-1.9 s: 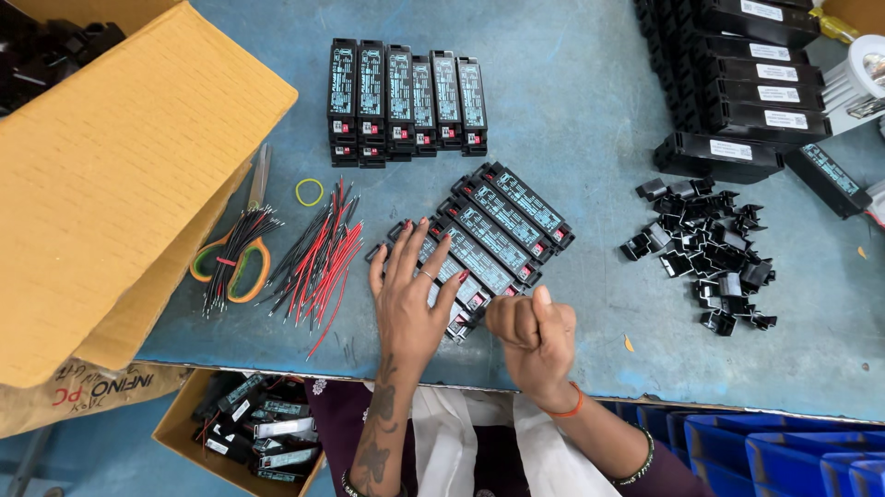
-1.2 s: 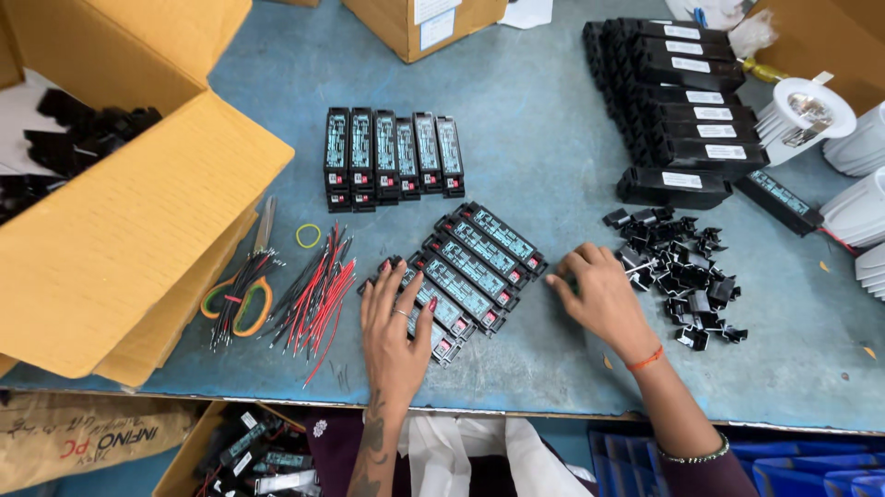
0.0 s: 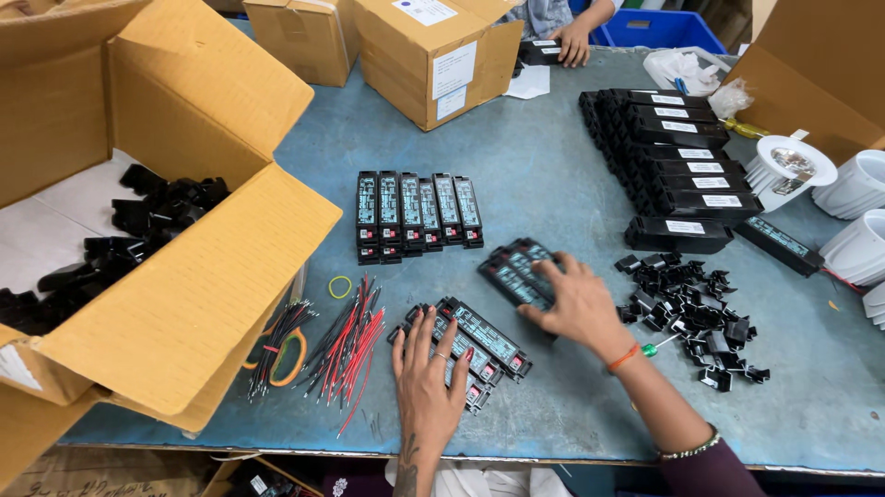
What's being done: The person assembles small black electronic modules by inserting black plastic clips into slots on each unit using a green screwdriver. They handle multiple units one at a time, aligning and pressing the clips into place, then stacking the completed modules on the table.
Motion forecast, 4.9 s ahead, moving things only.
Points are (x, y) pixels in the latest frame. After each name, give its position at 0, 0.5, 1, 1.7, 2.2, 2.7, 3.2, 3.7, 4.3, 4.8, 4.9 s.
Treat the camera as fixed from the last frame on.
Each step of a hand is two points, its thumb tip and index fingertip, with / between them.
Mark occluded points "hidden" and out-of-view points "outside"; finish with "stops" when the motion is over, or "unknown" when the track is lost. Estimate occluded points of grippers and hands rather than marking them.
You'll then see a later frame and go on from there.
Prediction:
bunch of black modules with red terminals: (526, 276) (513, 216) (506, 214) (504, 204) (509, 208) (509, 208) (507, 209) (509, 200) stops
bunch of black modules with red terminals: (467, 353) (467, 353) (467, 353) (467, 353) (467, 353) (467, 353) (467, 353) (467, 353) (451, 348) (437, 361) (435, 356)
left hand: (464, 354)/(451, 320) (464, 356)/(454, 321) (466, 355)/(457, 320) (466, 354)/(456, 322) (465, 360)/(456, 323) (464, 359)/(454, 324) (465, 357)/(453, 321) (469, 361)/(451, 336) (458, 373)/(420, 356) (402, 371)/(386, 344) (404, 374)/(390, 347)
right hand: (522, 312)/(539, 265) (493, 225)/(525, 204) (489, 230)/(518, 201) (490, 223)/(514, 191) (436, 196)/(438, 176) (473, 171)/(478, 159) (498, 196)/(520, 159) (456, 250)/(449, 197) (461, 386)/(469, 298) (445, 395)/(446, 308) (447, 389)/(449, 305)

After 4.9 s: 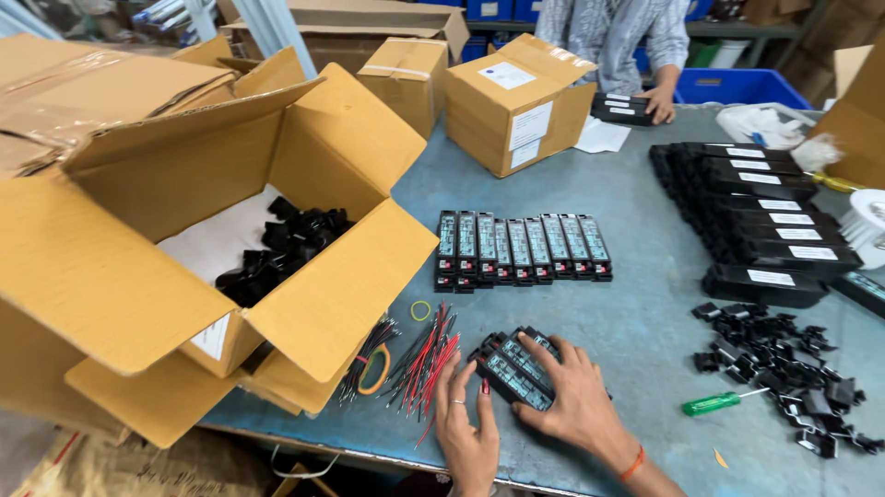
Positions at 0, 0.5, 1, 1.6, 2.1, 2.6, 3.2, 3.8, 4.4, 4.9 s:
bunch of black modules with red terminals: (520, 369) (539, 234) (534, 243) (524, 241) stops
left hand: (483, 390)/(471, 363) (486, 395)/(480, 373) (485, 397)/(482, 375) (486, 397)/(482, 377) stops
right hand: (520, 411)/(525, 331) (522, 249)/(549, 214) (550, 247)/(570, 225) (538, 257)/(553, 239) (547, 292)/(546, 223) (531, 266)/(530, 204) (513, 247)/(517, 194) (499, 281)/(481, 249) (490, 285)/(474, 249) (465, 296)/(446, 257)

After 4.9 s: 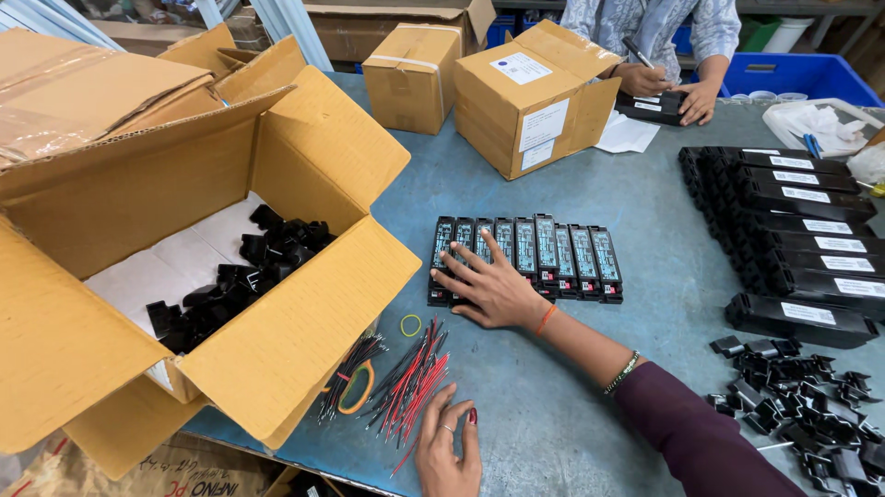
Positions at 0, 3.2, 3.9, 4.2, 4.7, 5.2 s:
bunch of three capped black modules: hidden (820, 268) (585, 421) (535, 424) (520, 412) (520, 412)
left hand: (468, 421)/(467, 405) (483, 401)/(474, 385) outside/(545, 367) (526, 477)/(513, 365) (505, 416)/(508, 358) (508, 410)/(502, 367)
right hand: (453, 312)/(434, 270) (828, 339)/(826, 198) outside/(575, 357) (654, 493)/(630, 342) (844, 322)/(816, 229) (864, 298)/(814, 221)

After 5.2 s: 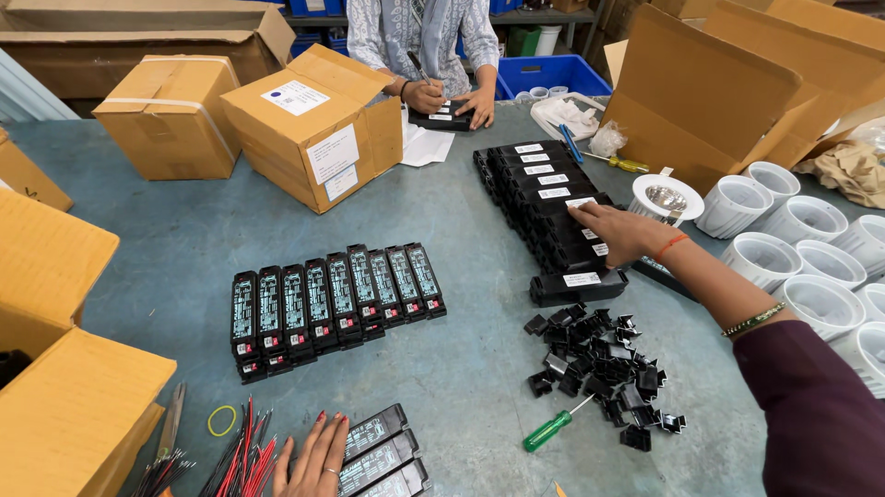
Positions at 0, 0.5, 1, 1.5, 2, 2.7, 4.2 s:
bunch of three capped black modules: (371, 458) (371, 458) (362, 460) (360, 459) (356, 475) (350, 482) (350, 482)
bunch of capped black modules: (592, 235) (586, 234) (582, 235) (582, 239) (546, 294) (454, 393) (446, 380)
left hand: (352, 465)/(338, 420) (364, 461)/(342, 416) (381, 450)/(368, 401) (376, 453)/(376, 404) outside/(385, 398) (459, 470)/(381, 383) (438, 394)/(412, 369)
right hand: (611, 263)/(568, 207) (605, 265)/(569, 208) (610, 263)/(569, 210) (608, 270)/(569, 210) (537, 351)/(531, 266) (472, 442)/(434, 338) (438, 416)/(445, 356)

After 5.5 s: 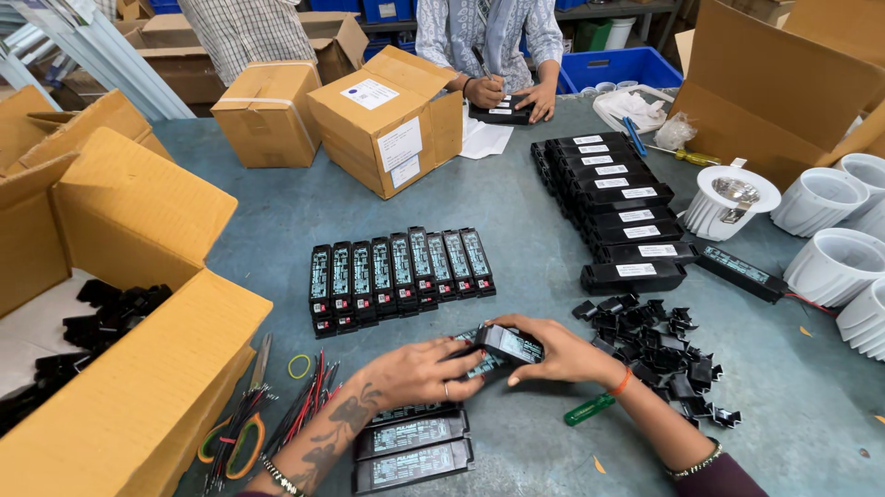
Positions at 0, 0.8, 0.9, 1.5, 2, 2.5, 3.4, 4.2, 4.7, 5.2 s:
bunch of three capped black modules: (412, 438) (412, 438) (412, 438) (412, 438) (412, 438) (412, 438) (412, 438) (431, 424) (432, 436) (429, 436)
bunch of capped black modules: (477, 355) (444, 340) (444, 339) (456, 338) (451, 347) (447, 345) (451, 348) (449, 351) (439, 368) (453, 376)
single capped black module: (510, 345) (535, 305) (542, 296) (555, 298) (510, 310) (513, 309) (472, 312) (459, 319) (449, 337) (463, 344)
left hand: (452, 385)/(476, 380) (400, 388)/(432, 366) (394, 391)/(433, 365) (467, 368)/(443, 302) (462, 376)/(456, 310) (436, 342)/(434, 318) (450, 367)/(430, 315) (450, 444)/(424, 386) (449, 450)/(425, 377) (436, 368)/(412, 321)
right hand: (509, 386)/(490, 324) (517, 318)/(527, 285) (531, 310)/(540, 278) (539, 301)/(552, 258) (520, 320)/(517, 283) (532, 326)/(529, 296) (493, 323)/(479, 299) (466, 327)/(459, 305) (445, 364)/(445, 322) (478, 363)/(474, 332)

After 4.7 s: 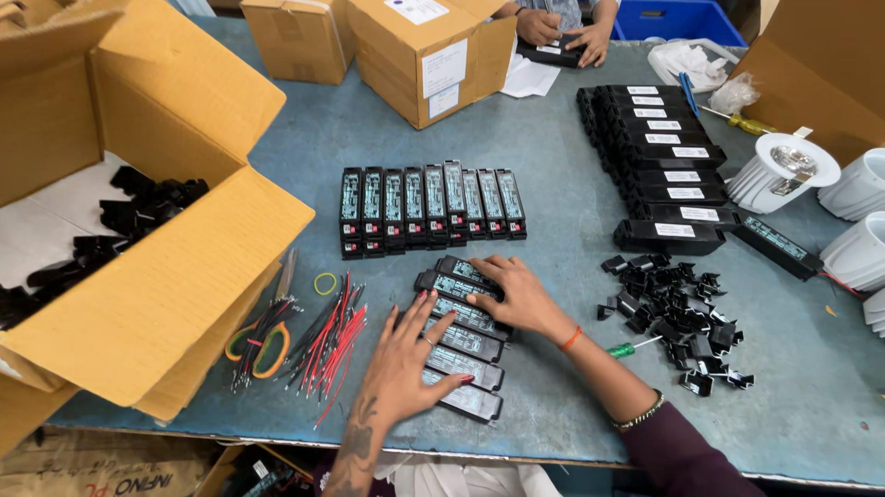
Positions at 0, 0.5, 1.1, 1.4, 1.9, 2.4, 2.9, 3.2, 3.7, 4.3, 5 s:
bunch of capped black modules: (463, 304) (477, 312) (477, 320) (468, 315) stops
single capped black module: (474, 276) (488, 283) stops
green screwdriver: (628, 348) (628, 348) (628, 348) (628, 348) (614, 376) (623, 376) (632, 375) (592, 332) hidden hidden hidden
pile of black plastic clips: (678, 315) (678, 315) (678, 315) (678, 315) (678, 315) (678, 315) (678, 315) (678, 315) (678, 297) (698, 272) (710, 254)
left hand: (470, 378)/(454, 308) (464, 301)/(443, 253) (495, 305)/(483, 260) (507, 311)/(494, 272) (397, 276)/(408, 250) (510, 318)/(501, 275) (515, 319)/(506, 276) (515, 315)/(506, 276) (659, 352)/(624, 255) (689, 291)/(676, 257) (686, 242)/(702, 241)
right hand: (471, 300)/(473, 260) (505, 302)/(503, 273) (501, 302)/(493, 265) (595, 301)/(595, 297) (596, 358)/(623, 369) (660, 395)/(650, 345) (629, 408)/(605, 388) (646, 388)/(654, 343) (673, 348)/(711, 272) (697, 296)/(711, 259) (727, 259)/(704, 246)

